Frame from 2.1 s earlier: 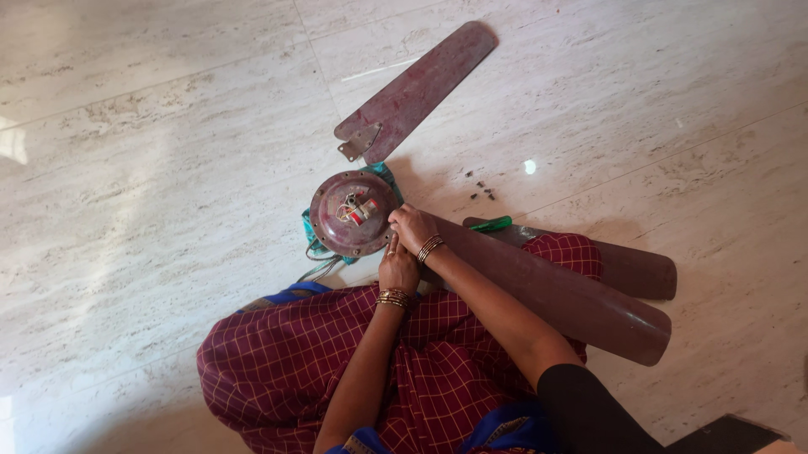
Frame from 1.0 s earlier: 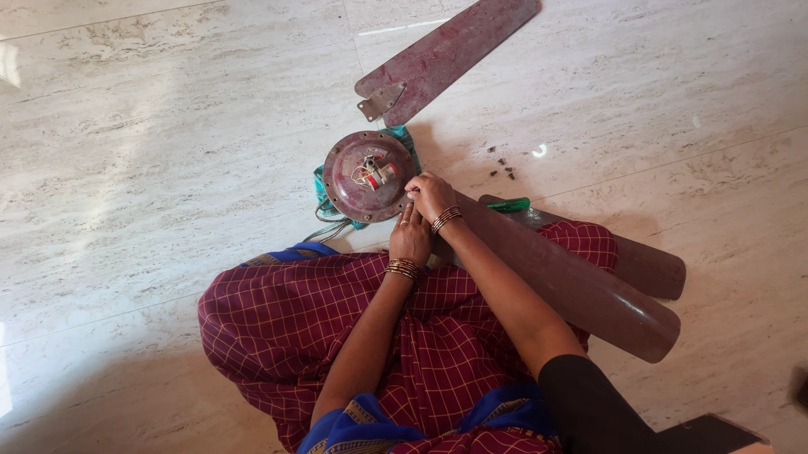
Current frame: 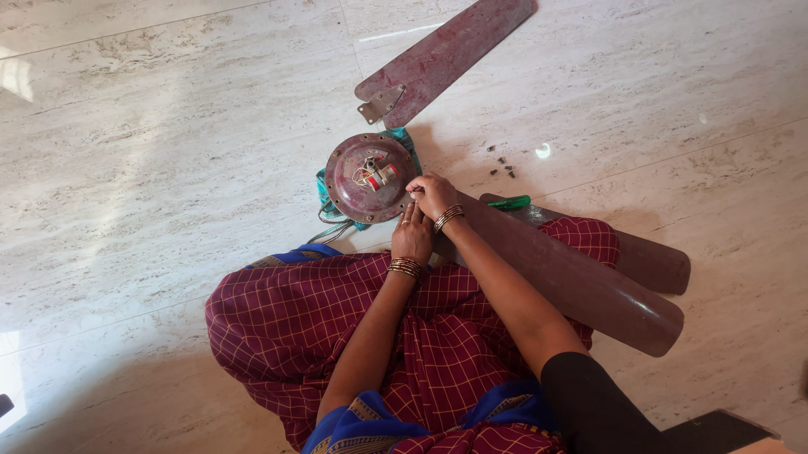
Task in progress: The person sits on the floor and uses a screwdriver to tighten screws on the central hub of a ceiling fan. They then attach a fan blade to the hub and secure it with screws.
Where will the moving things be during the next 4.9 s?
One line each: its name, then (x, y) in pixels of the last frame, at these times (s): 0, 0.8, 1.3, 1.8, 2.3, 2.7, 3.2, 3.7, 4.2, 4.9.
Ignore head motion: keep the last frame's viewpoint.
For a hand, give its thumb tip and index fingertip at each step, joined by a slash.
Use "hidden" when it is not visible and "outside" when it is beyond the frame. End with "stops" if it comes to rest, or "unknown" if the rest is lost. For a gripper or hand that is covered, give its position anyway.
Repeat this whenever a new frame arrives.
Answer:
green-handled screwdriver: (506, 203) (506, 203) (506, 203) (506, 203) (506, 203) (506, 203) (502, 208) (502, 175) (430, 177) (419, 186)
right hand: (414, 193)/(411, 188) (410, 191)/(413, 189) (408, 191)/(417, 191) (405, 191)/(417, 188) (411, 195)/(416, 192) (462, 173)/(464, 166) (512, 216)/(514, 202) (498, 181)/(508, 165) (448, 173)/(457, 156) (441, 189)/(439, 176)

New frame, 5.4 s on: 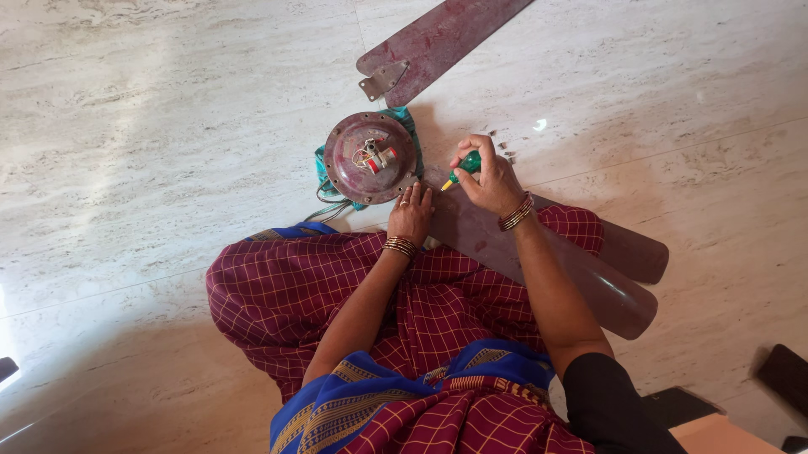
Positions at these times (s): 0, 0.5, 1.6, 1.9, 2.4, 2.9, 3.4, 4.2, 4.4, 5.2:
green-handled screwdriver: (458, 173) (458, 160) (417, 170) (416, 171) (453, 136) (450, 142) (460, 157) stops
left hand: (432, 208)/(428, 187) (428, 210)/(425, 189) (425, 211)/(423, 197) (423, 212)/(422, 196) (428, 211)/(426, 189) (430, 209)/(427, 188) (428, 211)/(427, 194) (424, 216)/(419, 203) stops
right hand: (458, 169)/(466, 145) (437, 170)/(445, 164) (405, 177)/(421, 173) (405, 177)/(419, 171) (447, 143)/(454, 134) (442, 150)/(452, 135) (408, 180)/(416, 175) (413, 184)/(412, 178) stops

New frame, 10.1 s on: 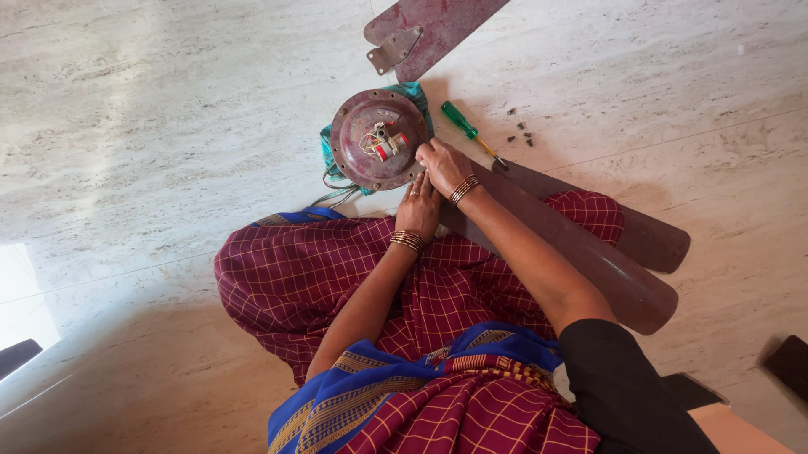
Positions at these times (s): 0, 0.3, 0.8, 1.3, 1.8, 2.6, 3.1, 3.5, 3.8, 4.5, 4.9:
left hand: (437, 198)/(437, 180) (438, 198)/(436, 180) (440, 197)/(438, 178) (437, 198)/(438, 181) (439, 196)/(439, 177) (431, 203)/(428, 188) (419, 198)/(418, 201) stops
right hand: (423, 161)/(424, 159) (421, 153)/(430, 152) (426, 162)/(423, 157) (420, 155)/(430, 156) (425, 157)/(425, 153) (470, 158)/(475, 154) (486, 165)/(489, 159) (487, 165)/(490, 161) (488, 166)/(492, 161) (520, 130)/(518, 130) (511, 121)/(511, 119)

